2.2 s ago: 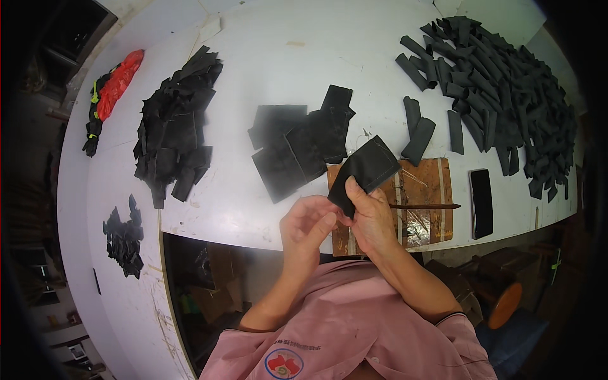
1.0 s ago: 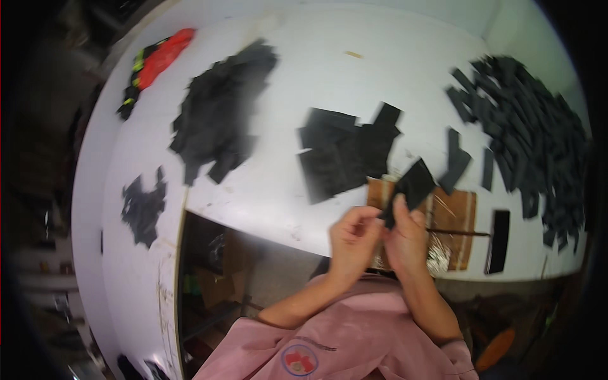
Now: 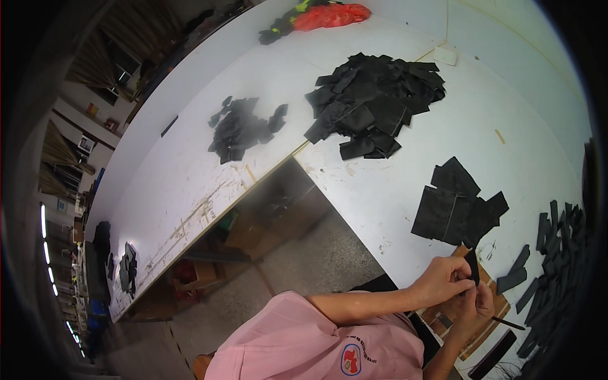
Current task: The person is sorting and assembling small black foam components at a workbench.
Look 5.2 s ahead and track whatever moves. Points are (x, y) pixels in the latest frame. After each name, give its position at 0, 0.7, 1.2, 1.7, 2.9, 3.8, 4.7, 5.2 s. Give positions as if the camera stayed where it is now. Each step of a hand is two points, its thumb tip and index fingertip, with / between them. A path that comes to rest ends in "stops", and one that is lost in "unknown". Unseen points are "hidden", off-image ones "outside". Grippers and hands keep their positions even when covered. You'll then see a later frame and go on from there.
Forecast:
black fabric sleeve: (472, 269) (472, 278) (473, 282) (461, 301) (474, 337) (490, 314) stops
left hand: (469, 280)/(466, 277) (469, 283)/(463, 284) (465, 286)/(471, 276) (455, 299)/(468, 284) (476, 329)/(480, 323) (490, 299)/(501, 290) (494, 309)/(503, 290) (494, 309)/(491, 304)
right hand: (474, 284)/(472, 283) (472, 284)/(473, 283) (475, 292)/(478, 287) (471, 301)/(465, 295) (481, 336)/(483, 337) (506, 309)/(495, 316) (497, 303)/(489, 308) (478, 321)/(490, 317)

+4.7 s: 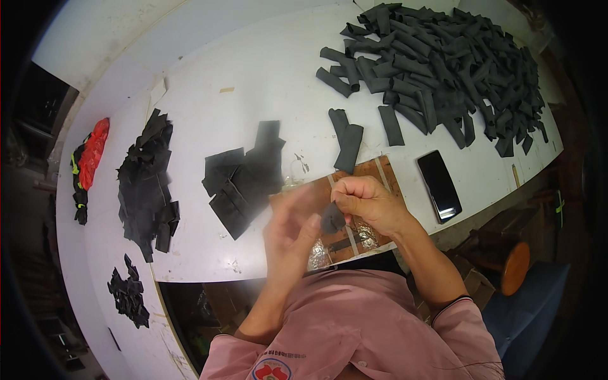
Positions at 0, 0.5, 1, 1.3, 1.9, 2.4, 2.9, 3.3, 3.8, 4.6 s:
black fabric sleeve: (333, 218) (324, 220) (333, 217) (347, 218) (330, 223) (328, 220) hidden hidden hidden hidden
black fabric sleeve: (231, 212) (231, 212) (231, 212) (231, 212) (231, 212) (231, 212) (231, 212) (227, 210) (262, 221) (282, 212)
left hand: (321, 218)/(314, 192) (315, 222)/(314, 219) (354, 228)/(352, 213) (358, 223)/(351, 208) (319, 232)/(321, 212) (310, 220)/(310, 211) (312, 377)/(351, 373) (224, 218)/(211, 216) (254, 230)/(246, 212) (260, 236)/(261, 231)
right hand: (334, 199)/(336, 209) (337, 231)/(345, 214) (337, 227)/(328, 206) (343, 225)/(335, 204) (341, 228)/(348, 214) (331, 234)/(342, 222) (428, 158)/(401, 174) (311, 260)/(309, 262) (259, 227)/(260, 217) (281, 202)/(277, 196)

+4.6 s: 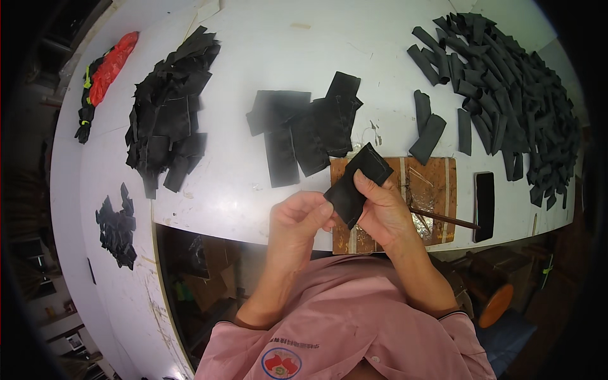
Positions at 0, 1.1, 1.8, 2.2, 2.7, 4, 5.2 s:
black fabric sleeve: (357, 185) (322, 193) (340, 219) (339, 232) (339, 209) (373, 280) (440, 207)
left hand: (327, 207)/(328, 202) (281, 202)/(286, 203) (317, 207)/(314, 197) (308, 213)/(317, 206) (325, 225)/(324, 224) (369, 295)/(395, 250) (426, 205)/(455, 176)
right hand: (361, 173)/(353, 165) (319, 183)/(318, 180) (331, 208)/(331, 190) (344, 224)/(348, 220) (351, 213)/(361, 199) (385, 263)/(382, 269) (467, 201)/(461, 210)

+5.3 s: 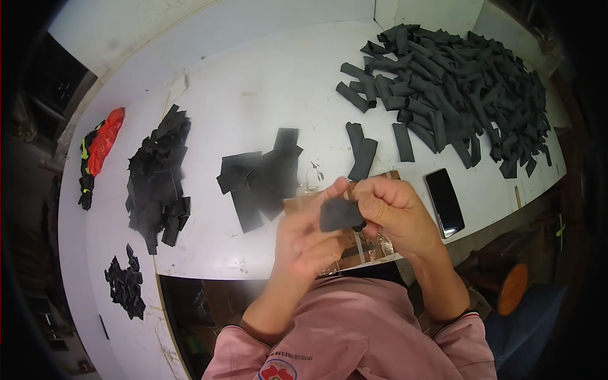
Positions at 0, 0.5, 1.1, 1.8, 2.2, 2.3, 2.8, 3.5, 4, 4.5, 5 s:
black fabric sleeve: (340, 215) (336, 238) (335, 227) (355, 225) (350, 231) (352, 236) (339, 226) (352, 227) (341, 231) (399, 120) (399, 120)
black fabric sleeve: (286, 143) (286, 143) (286, 143) (286, 143) (286, 143) (286, 143) (286, 143) (286, 143) (286, 143) (286, 142) (318, 233)
left hand: (318, 209)/(340, 183) (322, 215)/(341, 192) (331, 227)/(332, 215) (366, 237)/(366, 224) (358, 232)/(363, 215) (356, 236)/(361, 221) (329, 229)/(336, 215) (343, 229)/(344, 218) (322, 227)/(322, 219) (276, 140)/(269, 139) (303, 226)/(295, 203)
right hand: (361, 198)/(360, 211) (347, 209)/(351, 218) (348, 229)/(360, 212) (356, 232)/(360, 224) (358, 231)/(356, 224) (359, 231)/(356, 227) (355, 235)/(361, 229) (352, 232)/(355, 227) (352, 235)/(363, 232) (400, 151)/(386, 163) (316, 253)/(321, 239)

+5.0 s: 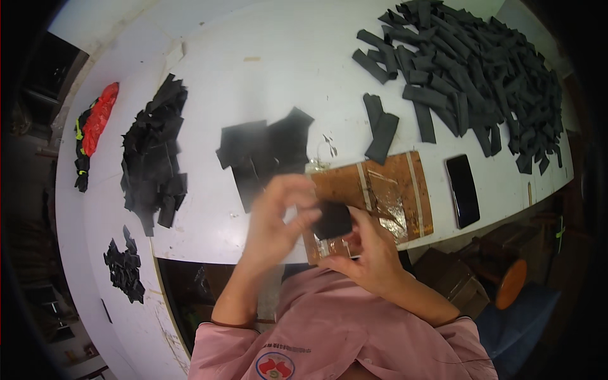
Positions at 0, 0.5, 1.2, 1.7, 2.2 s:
black fabric sleeve: (332, 219) (353, 240) (348, 253) (345, 240) (357, 267)
left hand: (315, 212)/(307, 186) (329, 248)/(329, 244) (344, 251)/(341, 249) (344, 248)/(343, 231) (343, 267)/(353, 239)
right hand: (330, 244)/(335, 228) (354, 242)/(358, 236) (350, 259)/(353, 240) (359, 240)/(358, 233) (364, 243)/(364, 250)

